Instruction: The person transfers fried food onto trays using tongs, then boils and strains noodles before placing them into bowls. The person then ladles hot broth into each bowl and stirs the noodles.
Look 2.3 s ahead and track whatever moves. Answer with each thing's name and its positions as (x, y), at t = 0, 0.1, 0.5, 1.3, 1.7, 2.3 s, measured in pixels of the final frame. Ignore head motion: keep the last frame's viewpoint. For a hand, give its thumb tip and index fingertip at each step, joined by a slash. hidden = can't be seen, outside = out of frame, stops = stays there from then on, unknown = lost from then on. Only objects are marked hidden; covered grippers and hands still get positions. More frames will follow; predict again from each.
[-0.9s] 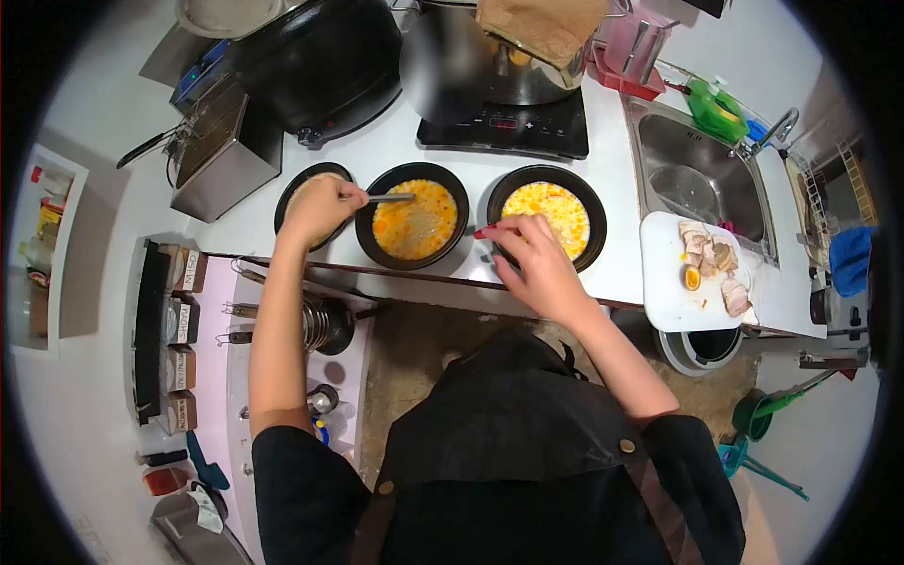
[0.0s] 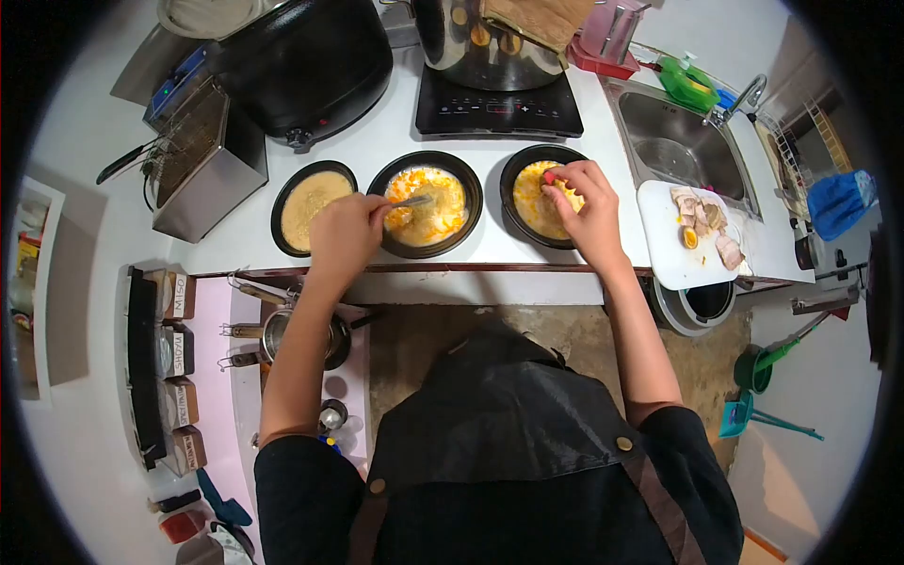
metal chopsticks: (401, 205) (400, 197) (335, 119) (402, 211) (408, 231) (333, 123)
red soup spoon: (549, 178) (553, 178) (572, 175) (581, 184) (579, 183) (593, 180)
bunch of yellow noodles: (421, 206) (421, 199) (407, 156) (426, 204) (427, 220) (413, 151)
left hand: (384, 211)/(382, 209) (380, 203)/(379, 200) (308, 127)/(305, 121) (394, 220)/(395, 210) (400, 233)/(397, 228) (300, 129)/(293, 128)
right hand: (553, 190)/(554, 176) (558, 185)/(560, 172) (580, 176)/(588, 169) (590, 183)/(592, 174) (593, 186)/(595, 183) (607, 177)/(609, 170)

